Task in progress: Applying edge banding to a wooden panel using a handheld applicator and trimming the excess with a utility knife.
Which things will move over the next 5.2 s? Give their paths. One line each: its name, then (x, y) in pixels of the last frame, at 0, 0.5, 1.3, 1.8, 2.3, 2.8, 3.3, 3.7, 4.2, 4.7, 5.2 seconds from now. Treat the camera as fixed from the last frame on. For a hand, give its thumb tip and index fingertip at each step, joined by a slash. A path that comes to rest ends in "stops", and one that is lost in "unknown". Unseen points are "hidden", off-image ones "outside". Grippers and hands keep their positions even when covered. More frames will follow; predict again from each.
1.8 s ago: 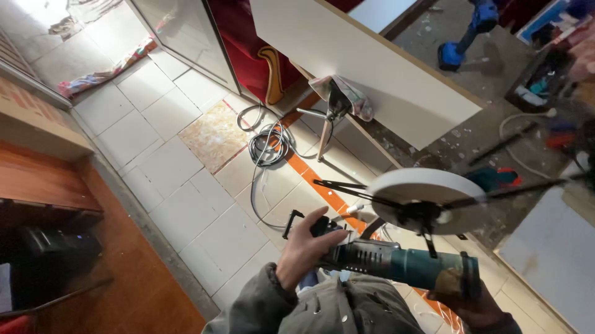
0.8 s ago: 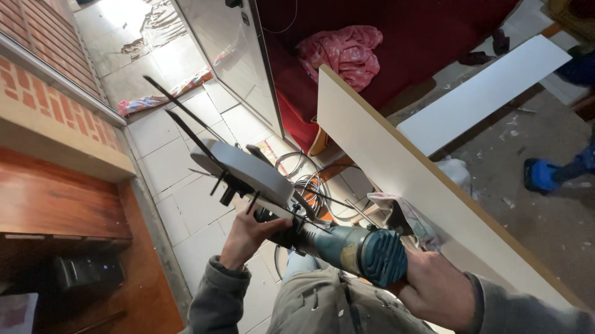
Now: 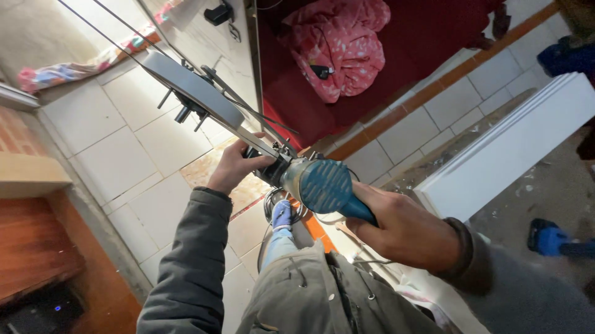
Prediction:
teal edge banding applicator with white tape roll: (290, 172) (305, 153) (309, 152) (305, 151) (313, 152) (312, 148) (311, 150) (312, 152) (311, 149) (311, 146) (314, 140)
left hand: (270, 161)/(266, 137) (291, 153)/(291, 143) (303, 157)/(307, 144) (303, 156)/(305, 150) (313, 164)/(311, 169) (314, 166)/(315, 171) (313, 165)/(317, 166) (311, 166)/(316, 165) (309, 160)/(314, 162) (311, 160)/(318, 158) (314, 157)/(321, 153)
right hand: (349, 224)/(341, 200) (342, 188)/(336, 155) (342, 176)/(337, 151) (335, 175)/(319, 157) (342, 170)/(326, 164) (335, 169)/(328, 162) (362, 147)/(334, 152) (342, 180)/(326, 155) (343, 178)/(326, 155) (329, 187)/(320, 135) (324, 180)/(326, 125)

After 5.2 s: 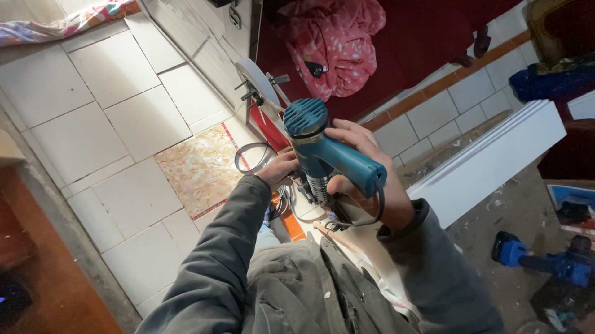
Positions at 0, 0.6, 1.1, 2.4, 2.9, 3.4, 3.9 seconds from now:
teal edge banding applicator with white tape roll: (311, 143) (311, 136) (320, 141) (324, 133) (337, 125) (354, 107) (360, 107)
left hand: (306, 158)/(312, 155) (307, 156)/(313, 153) (297, 187)/(304, 192) (326, 200)/(333, 192) (320, 189)/(335, 193) (321, 188)/(330, 187) (315, 183)/(328, 187)
right hand: (328, 191)/(332, 131) (327, 169)/(341, 134) (339, 166)/(355, 156) (351, 160)/(366, 149) (345, 163)/(365, 148) (347, 158)/(369, 149) (350, 156)/(371, 147)

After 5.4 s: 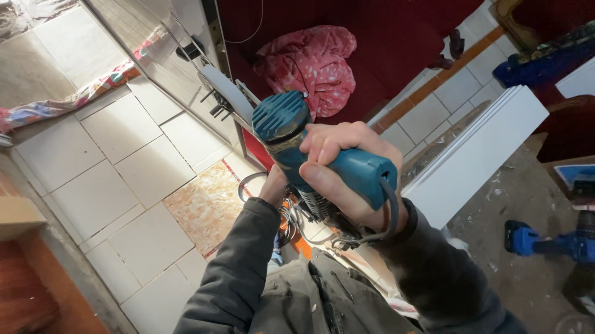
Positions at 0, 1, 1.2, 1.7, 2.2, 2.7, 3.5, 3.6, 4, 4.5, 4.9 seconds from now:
teal edge banding applicator with white tape roll: (292, 150) (299, 146) (298, 144) (303, 140) (308, 145) (310, 140) (322, 144) (325, 144) (328, 141) (354, 180) (356, 177)
left hand: (306, 153)/(312, 148) (303, 159)/(308, 152) (303, 156)/(309, 154) (306, 154)/(311, 156) (306, 154)/(313, 154) (307, 153)/(315, 158) (310, 153)/(313, 165) (310, 153)/(313, 164) (303, 148)/(315, 158) (335, 221)/(332, 200) (341, 230)/(339, 208)
right hand: (309, 171)/(323, 160) (329, 176)/(346, 165) (332, 174)/(351, 161) (345, 179)/(364, 163) (350, 183)/(372, 168) (357, 179)/(379, 168) (432, 243)/(437, 124) (461, 264)/(458, 127) (406, 163)/(440, 141) (422, 155)/(459, 134) (410, 139)/(450, 105)

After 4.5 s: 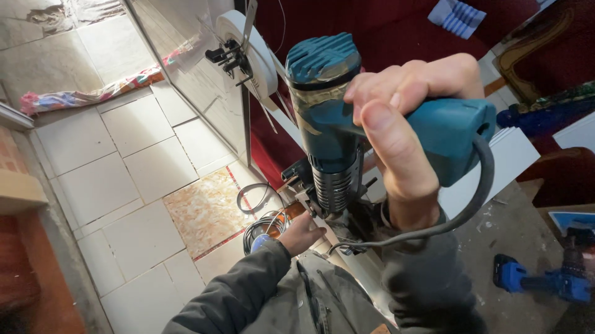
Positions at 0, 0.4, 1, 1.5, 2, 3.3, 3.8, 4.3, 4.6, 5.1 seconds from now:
teal edge banding applicator with white tape roll: (327, 135) (329, 131) (327, 140) (327, 133) (335, 137) (382, 193) (400, 216) (403, 236) (408, 242) (404, 241)
left hand: (324, 228)/(324, 208) (328, 233)/(329, 213) (270, 155)/(277, 156) (307, 152)/(314, 160) (309, 152)/(315, 155) (326, 153)/(327, 147) (333, 157)/(333, 151) (349, 164)/(343, 152) (358, 168)/(353, 155) (377, 172)/(367, 156)
right hand: (375, 114)/(405, 106) (367, 102)/(397, 82) (371, 103)/(402, 92) (374, 112)/(409, 102) (419, 138)/(462, 130) outside outside outside/(594, 315) outside/(529, 285) (503, 313)/(455, 307)

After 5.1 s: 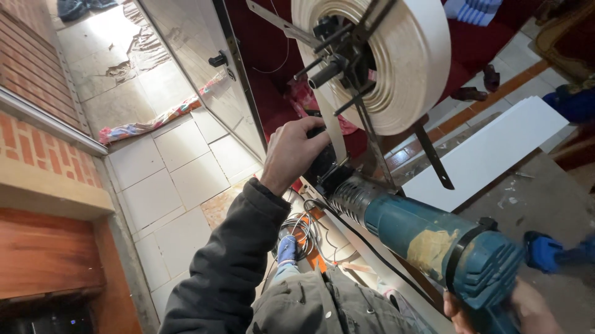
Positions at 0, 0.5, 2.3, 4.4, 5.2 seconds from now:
teal edge banding applicator with white tape roll: (381, 204) (384, 210) (405, 204) hidden hidden
left hand: (332, 132)/(328, 123) (305, 152)/(297, 129) (299, 276)/(297, 266) (319, 145)/(313, 144) (315, 131)/(294, 114)
right hand: (506, 280)/(459, 280) (528, 243)/(493, 251) (594, 280)/(558, 265) unknown

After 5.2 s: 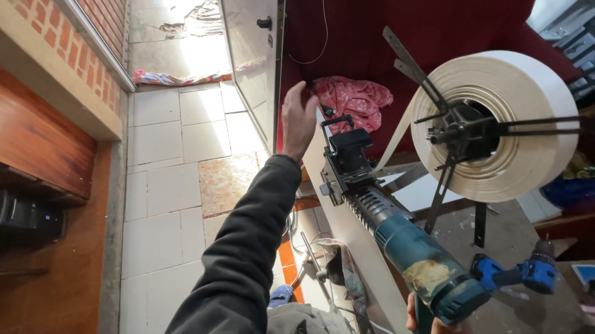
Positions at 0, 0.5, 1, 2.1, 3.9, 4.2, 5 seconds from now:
teal edge banding applicator with white tape roll: hidden (381, 233) (384, 249) (391, 254) (405, 288) (407, 291) (412, 307)
left hand: (318, 101)/(306, 84) (376, 149)/(365, 147) (380, 160)/(365, 156) (383, 174)/(374, 168) (402, 203)/(380, 192) (403, 201)/(380, 191) (393, 215)/(382, 172)

